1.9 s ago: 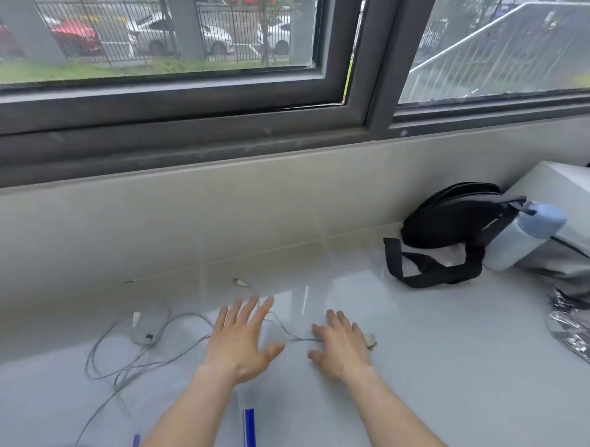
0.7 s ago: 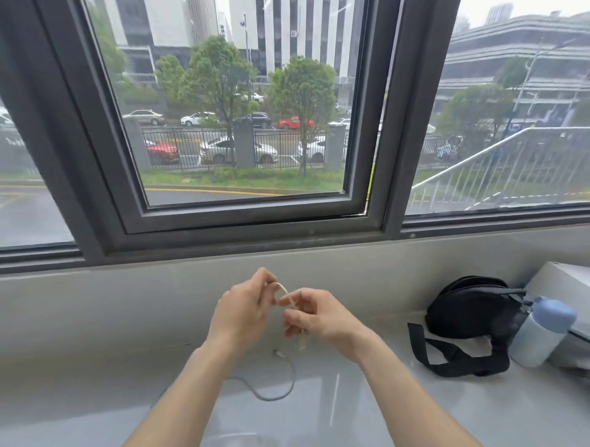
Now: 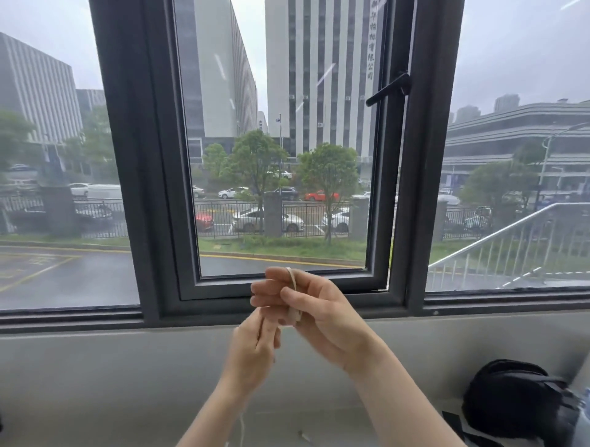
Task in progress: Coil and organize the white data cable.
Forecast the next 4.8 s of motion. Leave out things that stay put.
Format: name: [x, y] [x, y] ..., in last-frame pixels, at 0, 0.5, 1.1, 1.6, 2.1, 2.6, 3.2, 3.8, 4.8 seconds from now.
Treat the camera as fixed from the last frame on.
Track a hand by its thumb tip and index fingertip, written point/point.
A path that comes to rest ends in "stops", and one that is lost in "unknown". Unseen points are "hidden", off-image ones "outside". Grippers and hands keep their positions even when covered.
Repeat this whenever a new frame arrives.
white data cable with wide connector: [293, 290] [288, 320] [287, 300] [303, 283] [302, 311] [298, 308] [307, 277] [305, 320] [320, 280]
left hand: [273, 310]/[288, 325] [294, 322]/[286, 326] [271, 277]/[276, 291] [304, 319]/[314, 332] [290, 327]/[284, 320] [279, 282]/[281, 283] [309, 327]/[322, 345] [291, 294]/[283, 294] [321, 334]/[324, 355]
right hand: [279, 293]/[263, 279] [292, 301]/[279, 294] [285, 285]/[269, 303] [297, 286]/[282, 261] [315, 318]/[280, 296] [293, 285]/[277, 308] [300, 274]/[285, 253] [299, 291]/[287, 320] [321, 262]/[301, 261]

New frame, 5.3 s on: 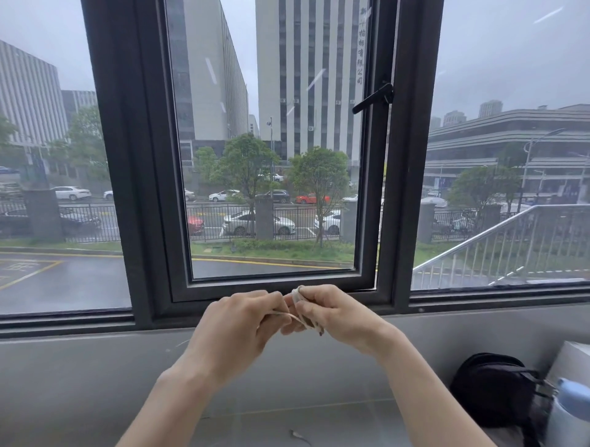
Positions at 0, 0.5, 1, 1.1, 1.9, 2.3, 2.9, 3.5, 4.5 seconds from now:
white data cable with wide connector: [301, 312] [294, 318] [296, 277] [295, 280] [295, 328] [288, 319] [290, 310] [295, 322] [298, 310]
left hand: [290, 314]/[283, 312] [269, 282]/[276, 295] [295, 319]/[308, 346] [308, 332]/[316, 359] [268, 281]/[267, 289] [261, 300]/[278, 310] [290, 315]/[302, 312] [283, 321]/[290, 325] [295, 312]/[290, 306]
right hand: [298, 300]/[283, 317] [283, 294]/[272, 318] [299, 255]/[271, 263] [291, 260]/[271, 267] [283, 304]/[275, 335] [275, 294]/[269, 325] [291, 278]/[299, 307] [282, 292]/[287, 320] [296, 269]/[299, 313]

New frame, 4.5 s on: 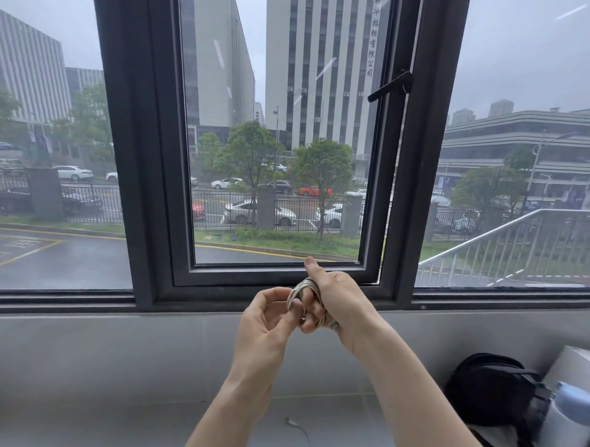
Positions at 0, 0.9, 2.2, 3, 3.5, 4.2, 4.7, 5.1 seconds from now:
white data cable with wide connector: [306, 300] [283, 299] [284, 316] [284, 320] [285, 315] [287, 341] [275, 381] outside
left hand: [303, 302]/[297, 296] [287, 301]/[278, 299] [299, 325]/[276, 314] [274, 313]/[262, 305] [274, 314]/[267, 303] [249, 331]/[247, 327] [275, 386]/[267, 364] outside
right hand: [305, 258]/[307, 304] [286, 263]/[287, 302] [281, 277]/[281, 318] [280, 277]/[286, 314] [283, 288]/[280, 310] [292, 333]/[289, 327] [278, 371]/[279, 362] outside

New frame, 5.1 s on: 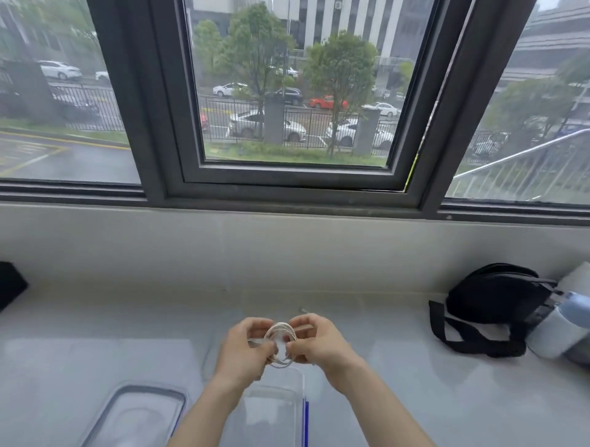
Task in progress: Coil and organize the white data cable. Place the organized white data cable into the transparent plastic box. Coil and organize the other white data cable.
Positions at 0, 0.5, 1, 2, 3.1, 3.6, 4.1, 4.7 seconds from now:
white data cable with wide connector: [280, 345] [260, 408] [261, 408] [264, 391] hidden hidden hidden hidden
white data cable with small connector: [302, 312] [302, 312] [302, 312] [302, 312] [238, 292] [300, 243] [332, 111] [354, 89]
left hand: [272, 349]/[274, 329] [249, 408]/[253, 392] [258, 422]/[255, 403] [281, 311]/[278, 290] [297, 303]/[293, 303] [289, 186]/[291, 194] [305, 173]/[309, 172] [286, 140]/[304, 149]
right hand: [289, 354]/[288, 333] [274, 408]/[271, 394] [272, 417]/[267, 398] [308, 317]/[304, 294] [315, 299]/[315, 303] [320, 218]/[310, 224] [357, 121]/[341, 154] [356, 137]/[338, 154]

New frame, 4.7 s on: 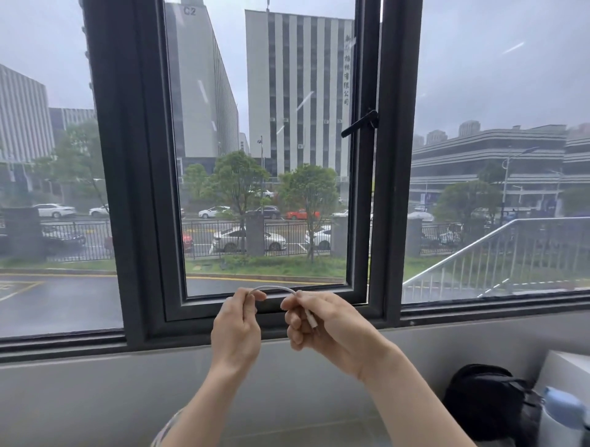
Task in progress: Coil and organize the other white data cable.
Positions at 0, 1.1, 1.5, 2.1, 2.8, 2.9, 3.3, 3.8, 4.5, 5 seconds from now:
white data cable with small connector: [273, 288] [285, 347] [276, 339] [281, 299] [285, 337] [283, 338] [271, 348] [271, 324] [281, 310] [277, 330]
left hand: [248, 294]/[264, 298] [274, 334]/[273, 333] [252, 311]/[261, 317] [280, 340]/[294, 358] [275, 328]/[274, 326] [273, 321]/[273, 322] [268, 303]/[269, 304] [260, 305]/[267, 306] [276, 351]/[287, 363] [276, 352]/[278, 346]
right hand: [294, 293]/[281, 309] [278, 326]/[270, 346] [272, 324]/[257, 347] [283, 281]/[255, 285] [277, 306]/[266, 328] [276, 307]/[257, 331] [269, 333]/[249, 352] [272, 312]/[255, 326] [282, 291]/[261, 291] [272, 322]/[269, 343]

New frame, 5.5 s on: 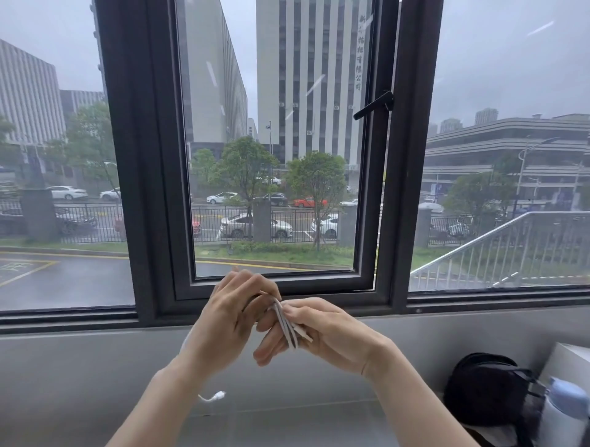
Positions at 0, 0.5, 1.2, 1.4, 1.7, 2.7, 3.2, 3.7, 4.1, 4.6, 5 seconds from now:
white data cable with small connector: [287, 325] [286, 299] [293, 309] [294, 327] [290, 335] [283, 311] [283, 315] [286, 331] [274, 321] [268, 338] [270, 336]
left hand: [265, 293]/[275, 300] [276, 327]/[294, 340] [297, 319]/[287, 317] [287, 308]/[283, 309] [278, 306]/[276, 311] [281, 363]/[302, 367] [302, 342]/[286, 354] [298, 328]/[289, 312] [293, 313]/[293, 308] [269, 303]/[266, 316] [261, 304]/[246, 309]
right hand: [280, 303]/[260, 324] [285, 278]/[258, 291] [288, 295]/[279, 314] [280, 300]/[258, 322] [285, 316]/[264, 339] [282, 294]/[257, 304] [279, 304]/[262, 325] [284, 279]/[258, 343] [300, 278]/[262, 316] [273, 310]/[263, 322] [275, 326]/[266, 317]

